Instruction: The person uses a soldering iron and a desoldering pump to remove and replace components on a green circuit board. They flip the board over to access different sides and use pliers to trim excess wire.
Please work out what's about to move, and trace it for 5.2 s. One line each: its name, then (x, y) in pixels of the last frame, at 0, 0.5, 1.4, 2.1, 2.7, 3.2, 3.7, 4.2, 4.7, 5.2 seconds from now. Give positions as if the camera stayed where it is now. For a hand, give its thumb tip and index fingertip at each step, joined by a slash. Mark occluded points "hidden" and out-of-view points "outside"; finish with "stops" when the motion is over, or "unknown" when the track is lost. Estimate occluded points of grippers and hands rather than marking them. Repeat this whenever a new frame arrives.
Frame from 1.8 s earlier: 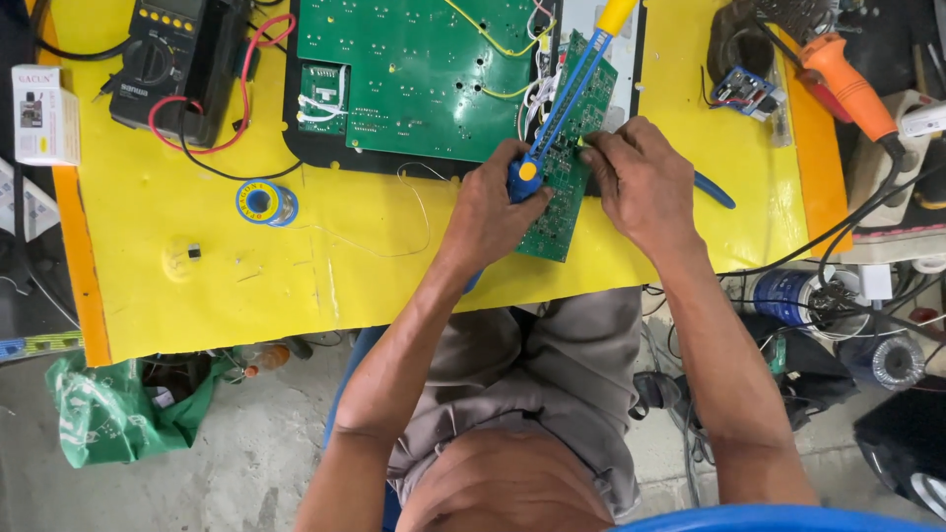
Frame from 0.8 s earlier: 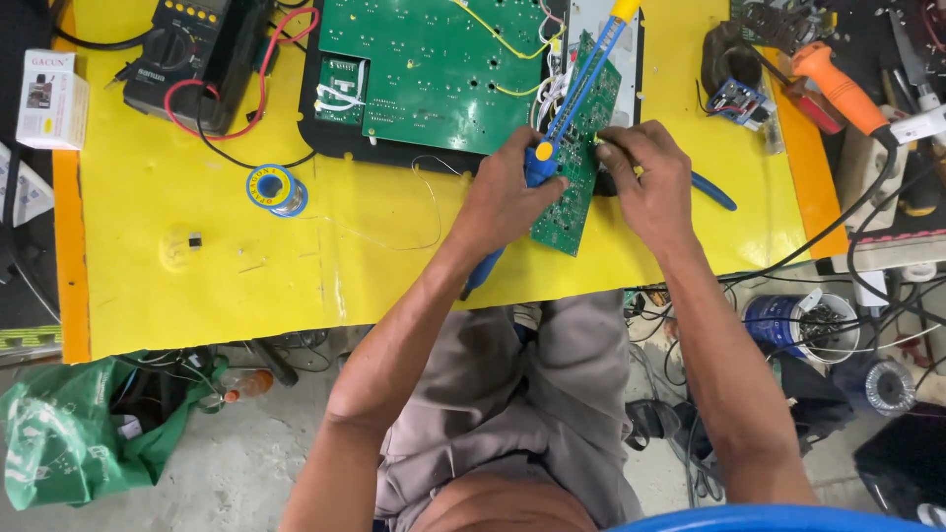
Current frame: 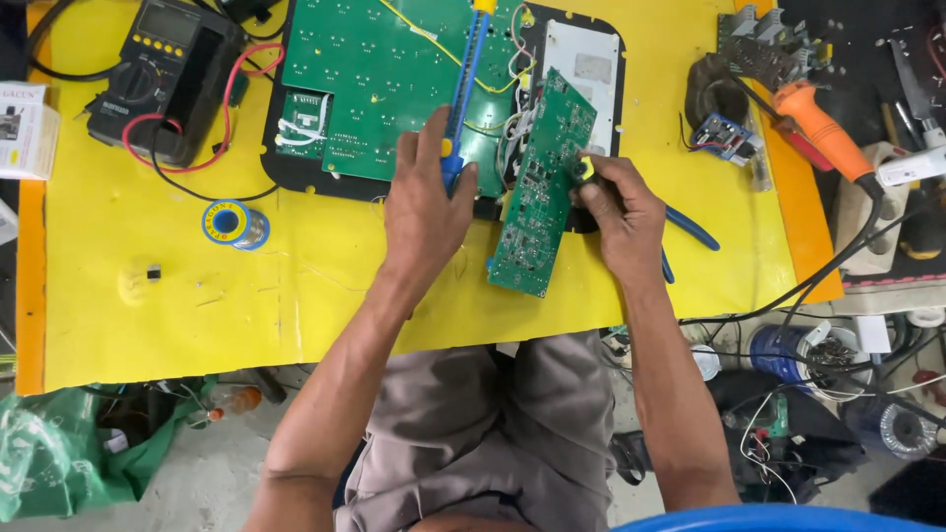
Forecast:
blue and yellow desoldering pump: (454, 154) (434, 236) stops
small green circuit board: (542, 182) (547, 188) (553, 182) (547, 180) (490, 160) (486, 160) (477, 157) (474, 155) (481, 157) (480, 171)
dark green capacitor: (582, 168) (590, 175) (623, 163) (617, 159) (548, 195) (506, 203) (500, 207) (499, 199) (582, 192) (579, 238)
left hand: (470, 173)/(445, 110) (578, 168)/(575, 168) (548, 131)/(538, 142) (583, 267)/(514, 125) (485, 209)/(509, 160) (482, 210)/(505, 165) (483, 210)/(502, 172) (477, 207)/(492, 172) (484, 199)/(501, 153) (471, 152)/(471, 129)
right hand: (586, 185)/(582, 167) (583, 184)/(586, 165) (619, 174)/(632, 159) (616, 179)/(620, 157) (541, 206)/(542, 179) (507, 219)/(504, 186) (503, 222)/(496, 190) (500, 214)/(497, 184) (571, 205)/(585, 186) (573, 244)/(574, 228)

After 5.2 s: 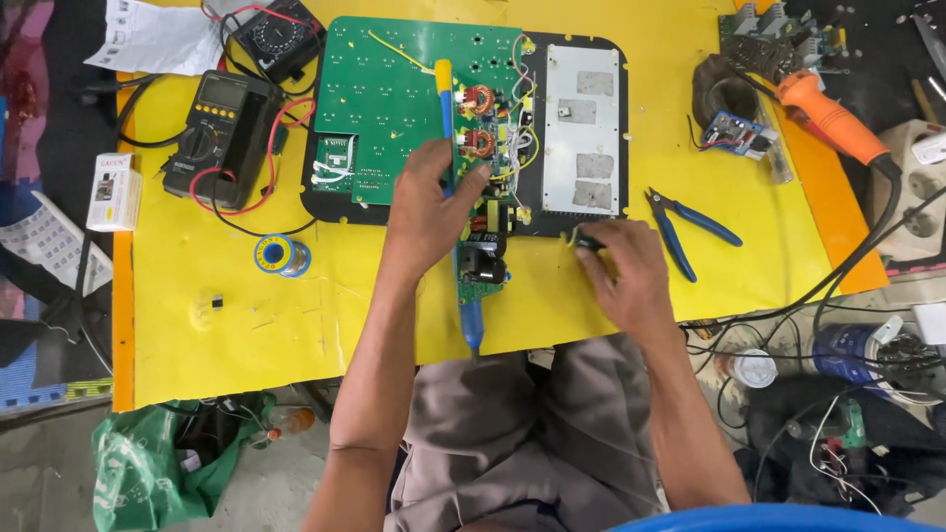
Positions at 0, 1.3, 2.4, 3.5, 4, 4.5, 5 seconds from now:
small green circuit board: (485, 186) (472, 205) (479, 198) (487, 207) stops
dark green capacitor: (585, 241) (643, 173) stops
orange soldering iron: (817, 106) (817, 106) (817, 106) (817, 106) (817, 106) (827, 113) (616, 220)
thin solder wire strand: hidden hidden (427, 250) (453, 246) (457, 238) (441, 233) (444, 229)
left hand: (474, 170)/(473, 150) (437, 248)/(446, 218) (429, 247)/(431, 245) (453, 251)/(464, 250) (456, 253)/(450, 233) (440, 239)/(435, 241) (440, 232)/(435, 238)
right hand: (580, 247)/(579, 232) (489, 269)/(533, 207) (459, 296)/(479, 215) (480, 285)/(493, 231) (684, 193)/(668, 207) (850, 128)/(831, 155) (591, 208)/(615, 195)

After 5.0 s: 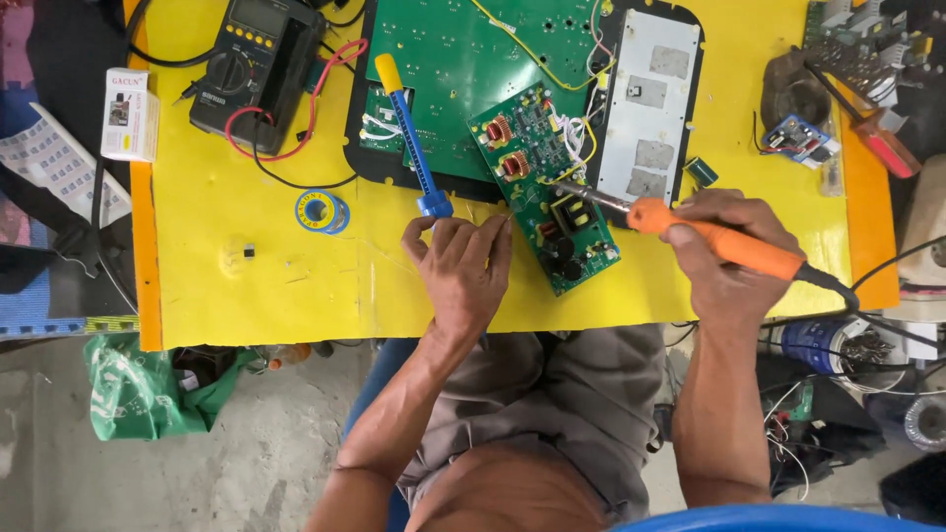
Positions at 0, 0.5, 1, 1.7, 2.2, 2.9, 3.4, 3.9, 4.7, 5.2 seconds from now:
blue and yellow desoldering pump: (432, 197) (432, 197) (432, 197) (432, 197) (432, 197) (432, 197) (432, 197) (432, 197) (434, 198) (410, 218)
orange soldering iron: (684, 229) (648, 219) (647, 218) (646, 222) (648, 222) (647, 226) (641, 228) (640, 230) (674, 240) (744, 205)
thin solder wire strand: (510, 216) (418, 271) (415, 273) (418, 273) (417, 273) (418, 273) (417, 272) (416, 272) (437, 274) (450, 275)
left hand: (510, 221)/(504, 226) (509, 222)/(503, 227) (506, 219)/(500, 226) (513, 221)/(505, 224) (511, 222)/(505, 224) (513, 221)/(505, 223) (511, 220)/(504, 223) (510, 218)/(504, 219) (458, 228)/(462, 204) (442, 250)/(402, 199)
right hand: (676, 224)/(703, 214) (629, 203)/(636, 200) (627, 201)/(637, 199) (627, 210)/(637, 203) (630, 208)/(641, 205) (629, 216)/(642, 212) (622, 219)/(635, 214) (624, 221)/(634, 216) (669, 232)/(679, 223) (751, 245)/(760, 195)

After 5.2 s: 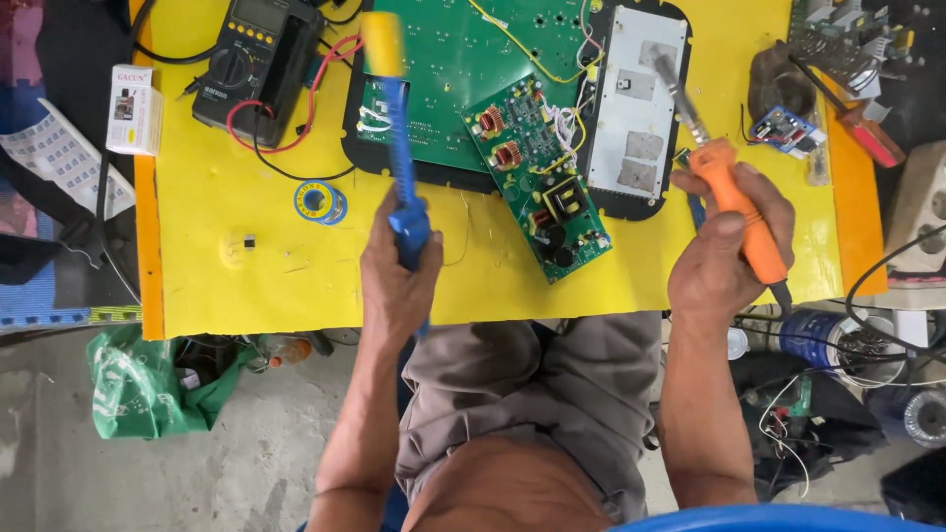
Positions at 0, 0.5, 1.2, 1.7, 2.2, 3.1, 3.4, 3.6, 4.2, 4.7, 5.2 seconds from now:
blue and yellow desoldering pump: (406, 207) (509, 310) (308, 160) (415, 182) (374, 196) (392, 165) (410, 165) (423, 170) (316, 192) (521, 292) (516, 264)
orange soldering iron: (724, 185) (606, 222) (652, 219) (659, 215) (633, 211) (631, 208) (633, 209) (633, 210) (667, 223) (667, 204) (693, 181)
left hand: (436, 236)/(398, 187) (497, 308)/(517, 260) (244, 197)/(331, 95) (374, 193)/(442, 167) (369, 237)/(387, 150) (405, 201)/(406, 118) (427, 197)/(422, 119) (441, 207)/(437, 122) (383, 186)/(327, 150) (502, 314)/(512, 275) (489, 281)/(500, 247)
right hand: (730, 221)/(739, 175) (613, 273)/(592, 212) (644, 199)/(643, 204) (660, 202)/(655, 203) (621, 190)/(618, 193) (619, 192)/(614, 191) (619, 195)/(614, 193) (617, 201)/(613, 201) (654, 212)/(644, 213) (695, 224)/(658, 192) (694, 197)/(688, 178)

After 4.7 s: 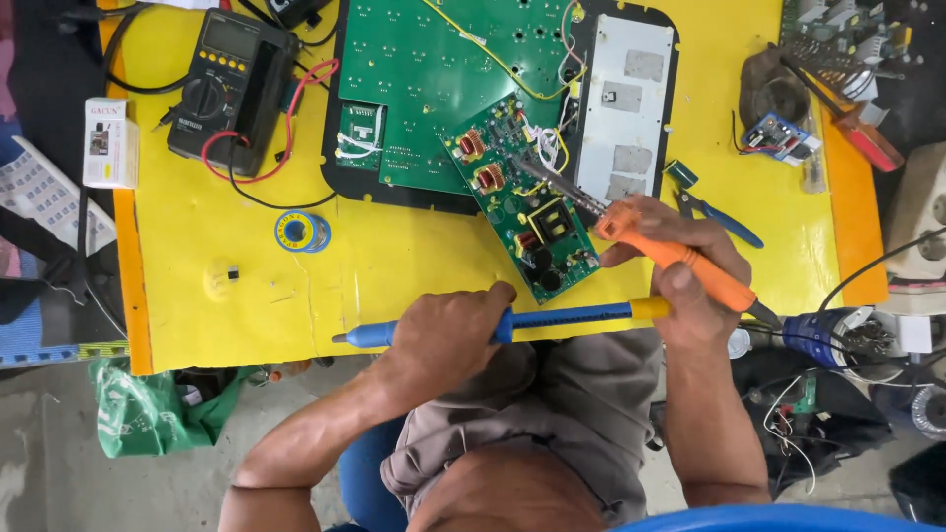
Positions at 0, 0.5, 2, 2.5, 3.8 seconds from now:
blue and yellow desoldering pump: (510, 321) (502, 292) (337, 211) (314, 205) (251, 238)
orange soldering iron: (650, 244) (678, 218) (609, 229) (601, 235) (660, 255)
left hand: (491, 344)/(499, 306) (476, 314)/(486, 278) (396, 209)/(381, 193) (310, 223)/(353, 165) (280, 308)/(250, 166)
right hand: (679, 268)/(641, 229) (679, 236)/(673, 212) (596, 217)/(597, 211) (581, 231)/(584, 224) (654, 244)/(655, 239)

